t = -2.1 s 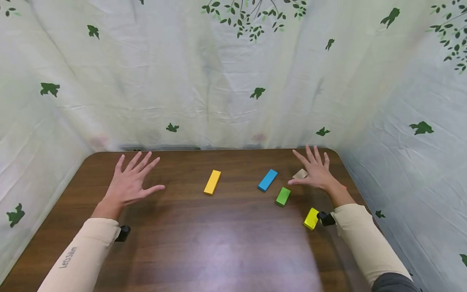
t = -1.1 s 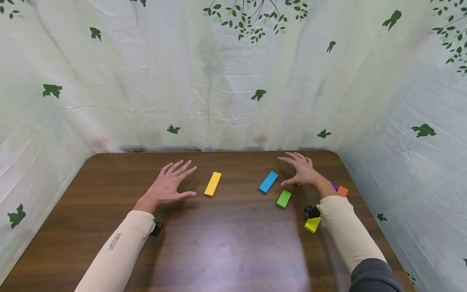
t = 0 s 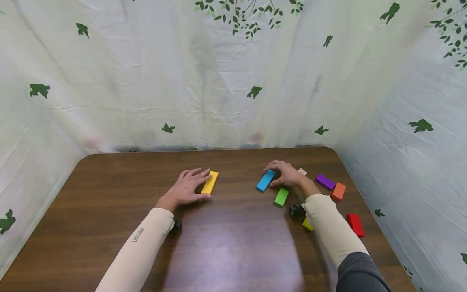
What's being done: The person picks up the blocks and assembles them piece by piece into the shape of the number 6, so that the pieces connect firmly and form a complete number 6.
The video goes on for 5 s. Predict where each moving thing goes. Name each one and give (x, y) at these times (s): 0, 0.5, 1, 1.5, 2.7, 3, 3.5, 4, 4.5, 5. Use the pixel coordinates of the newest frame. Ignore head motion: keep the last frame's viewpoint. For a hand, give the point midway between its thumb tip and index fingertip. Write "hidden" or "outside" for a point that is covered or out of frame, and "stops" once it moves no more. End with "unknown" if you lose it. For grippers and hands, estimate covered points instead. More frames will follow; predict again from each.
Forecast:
blue block: (266, 181) (266, 181) (265, 181) (265, 181) (250, 174) (246, 172) (237, 168) (230, 166) (224, 164) (221, 164)
right hand: (259, 177) (258, 179) (258, 179) (259, 179) (244, 174) (240, 171) (232, 168) (225, 165) (219, 163) (217, 164)

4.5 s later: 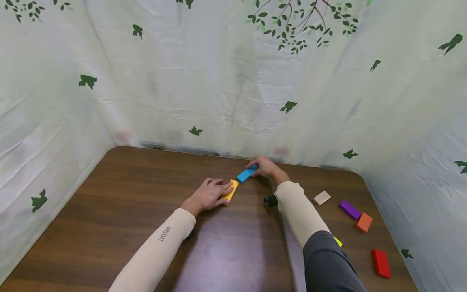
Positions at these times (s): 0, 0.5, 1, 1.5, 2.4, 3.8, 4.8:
right hand: (242, 172) (240, 172) (238, 172) (237, 172) (250, 171) (278, 194) (293, 215)

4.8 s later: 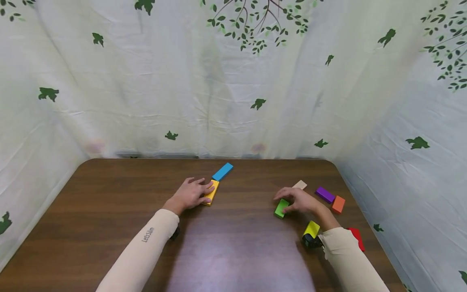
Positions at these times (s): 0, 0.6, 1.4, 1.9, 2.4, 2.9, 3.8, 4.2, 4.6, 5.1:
green block: (282, 208) (282, 209) (279, 210) (272, 211) (264, 212) (255, 212) (235, 211) (228, 211) (221, 211) (217, 211)
right hand: (271, 207) (275, 208) (273, 209) (267, 210) (260, 211) (252, 212) (231, 211) (224, 212) (218, 213) (214, 212)

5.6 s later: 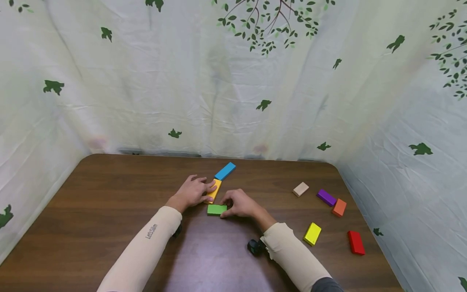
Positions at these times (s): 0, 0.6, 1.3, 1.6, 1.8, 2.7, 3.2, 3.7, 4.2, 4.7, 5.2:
right hand: (213, 212) (213, 211) (213, 211) (213, 211) (213, 211) (239, 195) (265, 189) (283, 185) (288, 185) (290, 188) (290, 191)

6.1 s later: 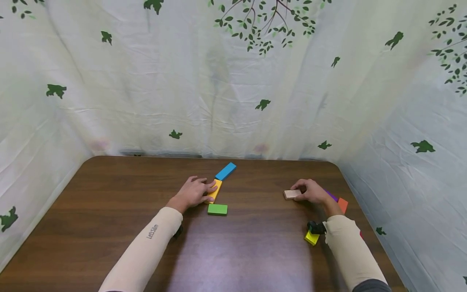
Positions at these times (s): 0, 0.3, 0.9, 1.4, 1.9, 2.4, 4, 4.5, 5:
beige wooden block: (293, 195) (289, 195) (279, 198) (269, 203) (259, 207) (251, 209) hidden (237, 210) (236, 210)
right hand: (285, 195) (283, 196) (272, 199) (262, 203) (252, 207) (244, 210) unknown

